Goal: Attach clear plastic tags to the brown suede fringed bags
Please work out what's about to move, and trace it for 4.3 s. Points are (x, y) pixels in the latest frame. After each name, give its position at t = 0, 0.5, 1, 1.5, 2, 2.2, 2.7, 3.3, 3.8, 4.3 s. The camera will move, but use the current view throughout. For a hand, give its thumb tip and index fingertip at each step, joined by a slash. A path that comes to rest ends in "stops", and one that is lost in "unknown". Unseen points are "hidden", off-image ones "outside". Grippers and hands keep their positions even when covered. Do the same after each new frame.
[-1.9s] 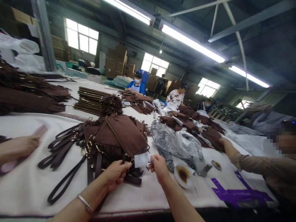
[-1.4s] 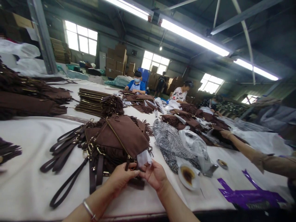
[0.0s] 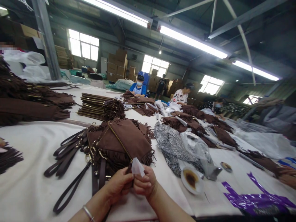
brown suede fringed bag with wrist strap: (126, 141) (128, 140) (129, 140) (127, 140) (127, 141) (127, 141) (126, 144) (130, 145) stops
long clear plastic sleeve: (137, 168) (151, 170) (142, 178) (142, 175) (148, 192) (142, 193) (145, 214) outside outside outside
left hand: (138, 175)/(136, 173) (139, 172)/(134, 176) (136, 170)/(130, 174) (135, 173)/(127, 177) (136, 183)/(135, 171) (142, 190)/(140, 199) (117, 194)/(116, 196) (138, 194)/(138, 192) (147, 186)/(146, 182) (149, 199)/(148, 196)
right hand: (137, 166)/(141, 176) (171, 155)/(174, 160) (173, 152)/(172, 157) (155, 169)/(156, 175) (147, 186)/(143, 179) (145, 184)/(141, 180) (144, 191)/(146, 200) (148, 212)/(149, 221) (149, 209)/(150, 216) (148, 207)/(148, 210)

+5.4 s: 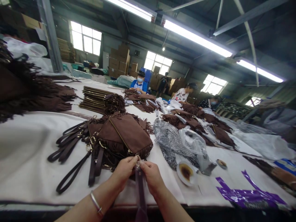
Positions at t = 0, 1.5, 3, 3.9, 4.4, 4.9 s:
long clear plastic sleeve: (141, 192) (130, 192) (123, 194) (121, 197) (120, 192) (119, 197)
left hand: (139, 155)/(140, 160) (137, 171)/(137, 176) (134, 163)/(134, 173) (134, 161)/(132, 168) (133, 165)/(130, 171) (132, 169)/(134, 179)
right hand: (141, 162)/(137, 169) (134, 148)/(135, 154) (132, 157)/(135, 163) unknown

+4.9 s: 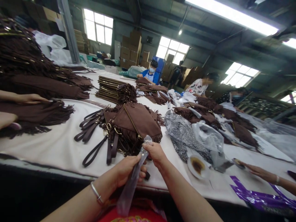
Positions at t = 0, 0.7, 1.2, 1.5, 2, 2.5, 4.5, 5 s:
long clear plastic sleeve: (133, 176) (133, 171) (131, 172) (127, 179) (126, 184) (124, 178) hidden (136, 151)
left hand: (145, 154)/(146, 163) (142, 151)/(141, 157) (140, 150)/(140, 156) (138, 149)/(137, 158) (139, 154)/(138, 157) (135, 152)/(135, 157) unknown
right hand: (143, 144)/(146, 148) (145, 141)/(148, 147) (146, 152)/(141, 149) (141, 151)/(139, 151) (139, 151)/(137, 155) (137, 153)/(136, 155) (196, 156)/(193, 160) (137, 153)/(138, 160)

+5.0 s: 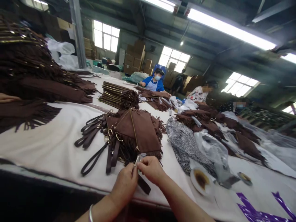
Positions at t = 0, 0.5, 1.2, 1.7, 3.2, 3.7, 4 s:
long clear plastic sleeve: (138, 162) (135, 165) (134, 166) (135, 169) (133, 183) (129, 180) (131, 175)
left hand: (135, 167)/(136, 173) (132, 170)/(131, 160) (133, 171)/(134, 165) (135, 166)/(135, 173) (136, 171)/(133, 184) (132, 177)/(134, 179) (128, 179)/(129, 185)

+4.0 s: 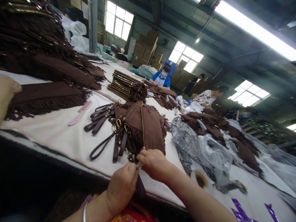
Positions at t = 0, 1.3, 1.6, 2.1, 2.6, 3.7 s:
long clear plastic sleeve: (138, 166) (137, 173) (136, 174) (140, 172) (133, 186) (162, 172)
left hand: (136, 169)/(136, 175) (141, 169)/(141, 174) (141, 170)/(140, 176) (142, 171)/(142, 180) (142, 167)/(139, 175) (168, 182)/(163, 184)
right hand: (145, 163)/(141, 163) (148, 169)/(141, 164) (145, 168)/(142, 170) (146, 164)/(143, 169) (147, 173)/(143, 172) (173, 149)/(166, 148)

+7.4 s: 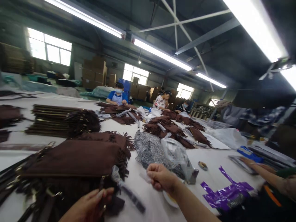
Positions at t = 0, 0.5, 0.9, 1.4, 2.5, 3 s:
brown suede fringed bag with wrist strap: (76, 159) (85, 161) (84, 164) (85, 162) (89, 163) (88, 161)
small clear plastic sleeve: (146, 177) (106, 201) (107, 209) outside outside (83, 219)
left hand: (106, 193)/(109, 191) (98, 212)/(102, 220) (100, 210)/(101, 218) (101, 206)/(101, 210) (81, 216)/(84, 221) (83, 200)/(89, 201)
right hand: (148, 172)/(149, 174) (115, 184)/(117, 193) (112, 202)/(115, 211) outside (95, 215)/outside (90, 213)/(93, 216)

